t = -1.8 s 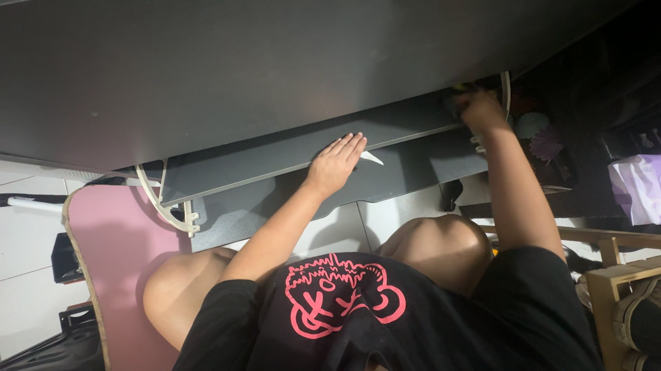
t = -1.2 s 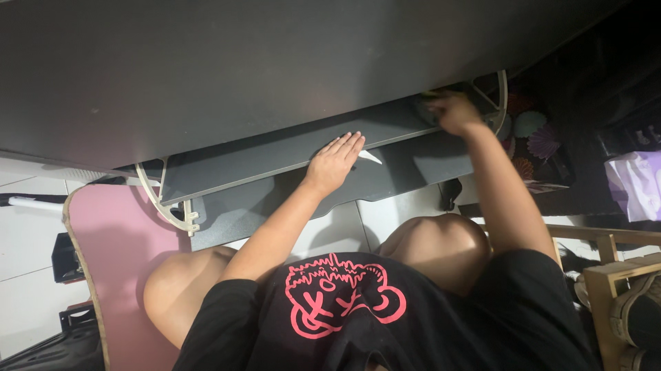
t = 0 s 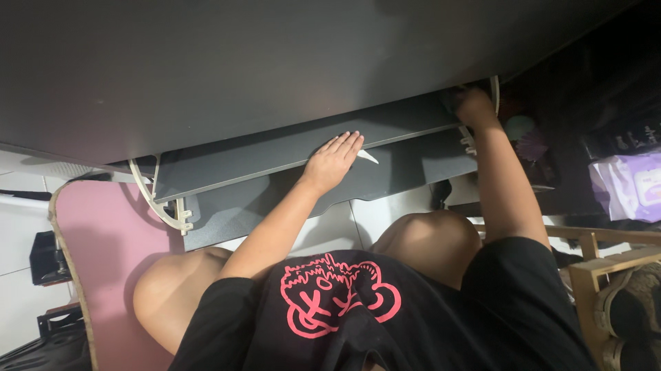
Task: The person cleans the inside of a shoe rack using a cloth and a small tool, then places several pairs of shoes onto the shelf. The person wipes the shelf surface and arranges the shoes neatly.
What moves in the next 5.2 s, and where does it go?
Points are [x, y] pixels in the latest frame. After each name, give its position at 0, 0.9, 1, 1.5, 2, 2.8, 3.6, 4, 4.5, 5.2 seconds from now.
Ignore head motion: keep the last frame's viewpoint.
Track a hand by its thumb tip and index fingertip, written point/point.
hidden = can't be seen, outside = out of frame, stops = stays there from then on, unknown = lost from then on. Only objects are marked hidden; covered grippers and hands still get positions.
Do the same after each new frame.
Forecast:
gray and yellow cleaning cloth: [454, 100] [431, 103] [430, 105] [415, 118] [401, 109] [386, 125] [366, 127] [356, 140] [340, 128] [316, 145]
white wet wipe: [366, 156] [365, 156] [365, 157] [348, 164] [332, 165] [301, 176] [299, 179] [283, 189] [270, 190] [265, 192]
left hand: [347, 157]/[359, 136] [349, 159]/[358, 137] [349, 159]/[359, 138] [326, 163]/[339, 142] [310, 164]/[323, 145] [278, 176]/[290, 155] [275, 178]/[289, 157] [267, 184]/[271, 164] [252, 186]/[260, 166] [243, 187]/[253, 164]
right hand: [458, 99]/[457, 94] [432, 92]/[437, 87] [436, 102]/[430, 99] [422, 124]/[414, 117] [406, 101]/[403, 99] [398, 130]/[387, 125] [379, 129]/[367, 121] [366, 145]/[353, 140] [348, 124]/[347, 122] [327, 151]/[312, 148]

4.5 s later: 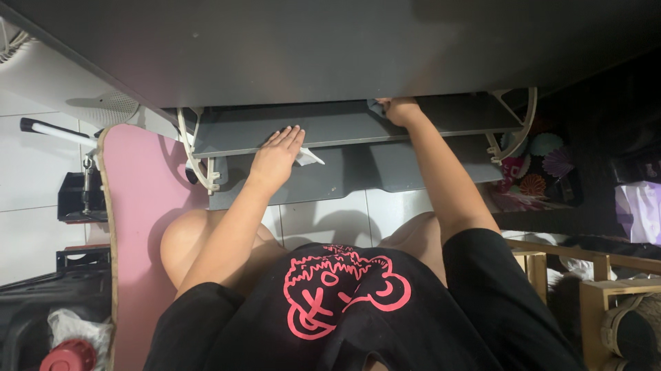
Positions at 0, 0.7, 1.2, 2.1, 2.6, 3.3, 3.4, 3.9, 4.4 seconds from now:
gray and yellow cleaning cloth: [376, 106] [357, 118] [345, 104] [313, 102] [291, 110] [259, 111] [259, 108] [239, 122] [214, 122]
white wet wipe: [308, 157] [302, 158] [289, 156] [262, 158] [233, 160] [225, 163] [222, 164] [212, 167] [176, 172]
left hand: [290, 151]/[300, 132] [282, 150]/[294, 129] [268, 148]/[281, 128] [241, 153]/[246, 150] [218, 152]/[214, 148] [210, 153]/[202, 148] [208, 153]/[200, 149] [198, 157]/[188, 152] [161, 165]/[145, 159]
right hand: [386, 102]/[385, 100] [366, 126]/[352, 120] [362, 108]/[347, 100] [324, 99]/[313, 93] [304, 114]/[289, 108] [270, 108]/[254, 105] [270, 105]/[257, 102] [253, 126]/[234, 122] [227, 125]/[208, 120]

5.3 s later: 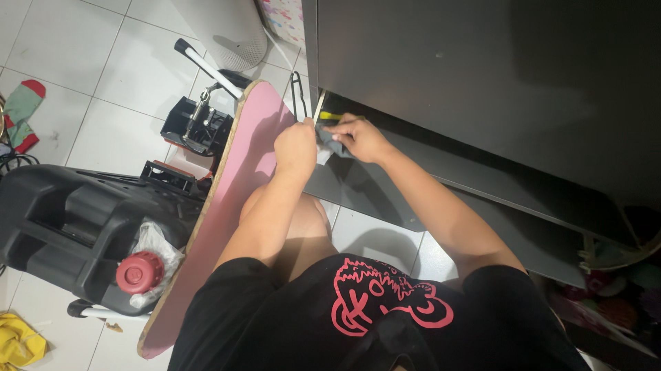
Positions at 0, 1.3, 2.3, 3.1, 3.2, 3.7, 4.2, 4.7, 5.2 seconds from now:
gray and yellow cleaning cloth: [329, 131] [330, 107] [454, 148] [564, 192] [574, 198] [613, 210] [568, 192] [494, 167] [423, 143]
white wet wipe: [322, 155] [339, 149] [466, 192] [540, 226] [546, 229] [548, 226] [501, 205] [430, 184] [382, 170]
left hand: [306, 140]/[307, 132] [339, 147]/[335, 138] [463, 186]/[466, 178] [537, 216]/[542, 215] [541, 218]/[549, 217] [538, 215]/[547, 213] [493, 197]/[502, 186] [424, 175]/[424, 168] [371, 163]/[369, 156]
right hand: [335, 139]/[324, 130] [337, 105]/[336, 102] [458, 143]/[460, 141] [567, 185]/[568, 178] [578, 190]/[579, 182] [612, 203]/[619, 199] [573, 192]/[571, 184] [500, 169]/[498, 169] [423, 148]/[423, 141]

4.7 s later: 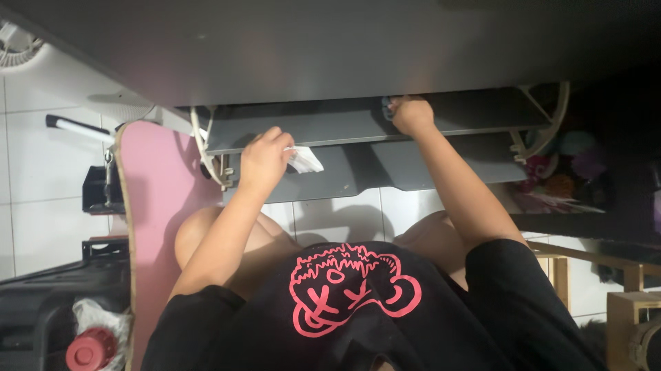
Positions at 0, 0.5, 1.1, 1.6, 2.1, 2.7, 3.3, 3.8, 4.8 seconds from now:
gray and yellow cleaning cloth: [390, 107] [298, 117] [216, 132] [219, 133] [285, 129] [391, 127] [489, 121] [534, 116] [573, 178]
white wet wipe: [303, 159] [250, 166] [225, 173] [227, 178] [278, 168] [367, 163] [439, 164] [450, 159] [553, 199]
left hand: [294, 153]/[288, 147] [240, 163]/[232, 158] [220, 167]/[199, 159] [216, 162]/[210, 153] [274, 158]/[264, 148] [359, 157]/[360, 143] [423, 158]/[426, 151] [432, 156]/[430, 153] [529, 183]/[531, 173]
right hand: [394, 107]/[396, 107] [301, 122]/[301, 115] [226, 135]/[224, 125] [228, 155]/[212, 136] [283, 151]/[274, 133] [383, 149]/[375, 127] [470, 145]/[467, 117] [520, 136]/[518, 110] [545, 194]/[556, 178]

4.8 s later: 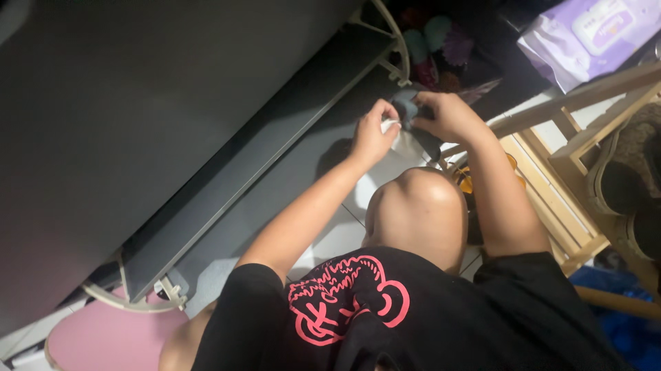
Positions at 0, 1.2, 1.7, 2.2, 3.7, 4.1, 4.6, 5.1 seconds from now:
gray and yellow cleaning cloth: [409, 107] [605, 17] [627, 34] [627, 34] hidden hidden hidden hidden
white wet wipe: [401, 138] [581, 10] [601, 25] [601, 25] hidden hidden hidden hidden
beige patterned sneaker with black heel: [624, 170] [624, 170] [624, 170] [630, 158] [247, 199] [202, 230] [197, 235] [199, 234]
beige patterned sneaker with black heel: [646, 227] [646, 227] [646, 227] outside [286, 175] [237, 202] [226, 212] [227, 212]
left hand: [397, 124]/[392, 115] [538, 100]/[568, 51] [617, 186]/[655, 164] [575, 197]/[616, 181] [265, 238]/[256, 225] [208, 256]/[209, 244] [198, 253]/[197, 243] [204, 252]/[199, 242]
right hand: [415, 124]/[415, 105] [579, 55]/[614, 14] [621, 204]/outside [647, 235]/outside [297, 215]/[291, 207] [247, 240]/[243, 238] [227, 250]/[220, 246] [228, 241]/[222, 240]

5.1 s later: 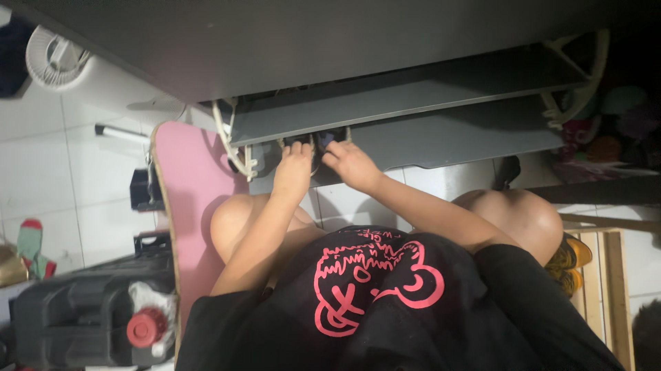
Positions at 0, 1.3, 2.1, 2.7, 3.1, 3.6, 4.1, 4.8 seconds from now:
beige patterned sneaker with black heel: [297, 147] [321, 164] stops
beige patterned sneaker with black heel: [333, 142] [354, 166] stops
red shoe with white straps: hidden outside outside [424, 146] [290, 141] [281, 128] [278, 123] [285, 127]
red shoe with white straps: hidden outside outside [498, 146] [342, 130] [314, 121] [308, 115] [325, 117]
left hand: [302, 165]/[305, 154] outside outside [374, 199]/[386, 177] [292, 178]/[289, 155] [291, 146]/[287, 121] [282, 139]/[277, 112] [315, 142]/[314, 109]
right hand: [332, 167]/[329, 163] outside outside [506, 204]/[497, 185] [359, 163]/[341, 150] [310, 149]/[307, 138] [309, 147]/[299, 126] [332, 160]/[313, 124]

